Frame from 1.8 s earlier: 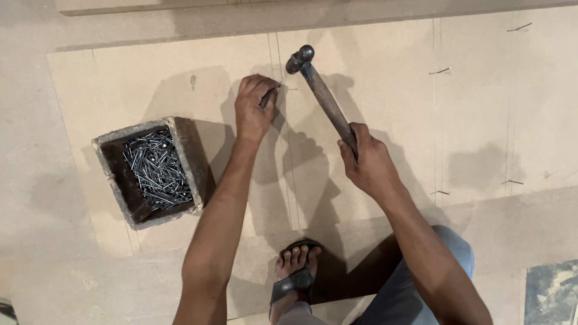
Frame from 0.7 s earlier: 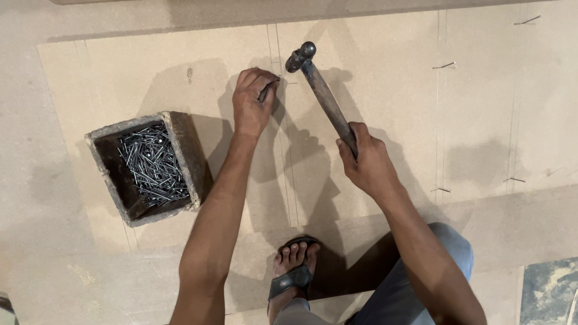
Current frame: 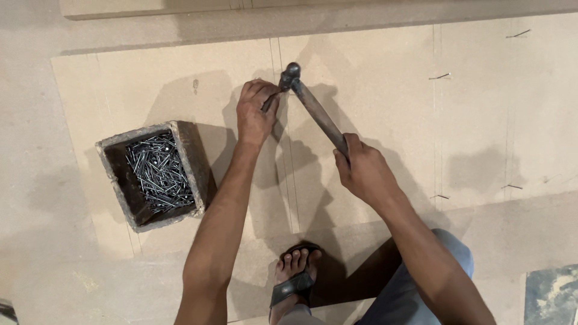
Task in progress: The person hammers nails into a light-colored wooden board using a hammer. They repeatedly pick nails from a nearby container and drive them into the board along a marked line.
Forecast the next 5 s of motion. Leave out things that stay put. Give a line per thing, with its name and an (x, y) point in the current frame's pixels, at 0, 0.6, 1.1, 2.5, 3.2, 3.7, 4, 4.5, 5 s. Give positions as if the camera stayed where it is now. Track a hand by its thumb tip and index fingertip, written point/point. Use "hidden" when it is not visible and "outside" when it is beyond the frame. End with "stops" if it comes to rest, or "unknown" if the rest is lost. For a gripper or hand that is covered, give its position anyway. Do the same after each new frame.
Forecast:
ball-peen hammer with wooden handle: (316, 110) (322, 107) (320, 104) (320, 111) (317, 112) (322, 113) (313, 111) (314, 100) (309, 99)
steel nail: (279, 92) (279, 93) (277, 92) (277, 90) (275, 92) (276, 89) (279, 94) (274, 88) (284, 80)
left hand: (277, 96)/(278, 88) (276, 95)/(276, 89) (270, 95)/(270, 90) (272, 92)/(272, 86) (271, 95)/(273, 87) (272, 95)/(272, 89) (272, 96)/(272, 89) (268, 97)/(271, 89) (251, 99)/(255, 78)
right hand: (337, 150)/(344, 138) (340, 155)/(350, 140) (336, 156)/(346, 139) (330, 157)/(341, 142) (332, 162)/(343, 145) (330, 165)/(340, 149) (326, 156)/(335, 141) (325, 150)/(332, 140) (320, 143)/(329, 132)

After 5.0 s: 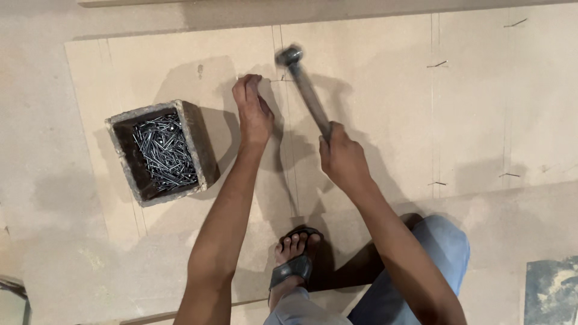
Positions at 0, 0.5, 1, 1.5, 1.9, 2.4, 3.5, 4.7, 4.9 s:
ball-peen hammer with wooden handle: (310, 97) (326, 127) (330, 136) (347, 143) (350, 146) (352, 142) (366, 142) (367, 156) (367, 156)
square box of nails: (162, 152) (162, 152) (149, 182) (174, 207) (184, 189) (195, 148) stops
left hand: (256, 98)/(260, 78) (253, 104)/(250, 87) (200, 164)/(185, 161) (181, 199)/(171, 183) (193, 186)/(186, 181) (192, 200)/(186, 195) (308, 164)/(308, 158) (318, 168)/(315, 166) (317, 167)/(315, 165)
right hand: (321, 140)/(330, 129) (321, 150)/(329, 148) (325, 153)/(327, 157) (339, 165)/(342, 167) (344, 159)/(347, 162) (344, 160)/(345, 159) (358, 156)/(361, 160) (358, 161)/(361, 165) (357, 161)/(361, 165)

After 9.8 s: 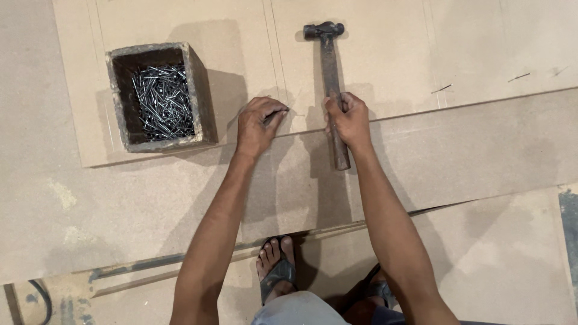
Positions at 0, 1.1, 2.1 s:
ball-peen hammer with wooden handle: (331, 86) (340, 103) (342, 126)
right hand: (326, 98)/(327, 107) (349, 140)/(356, 122) (354, 160)/(360, 141)

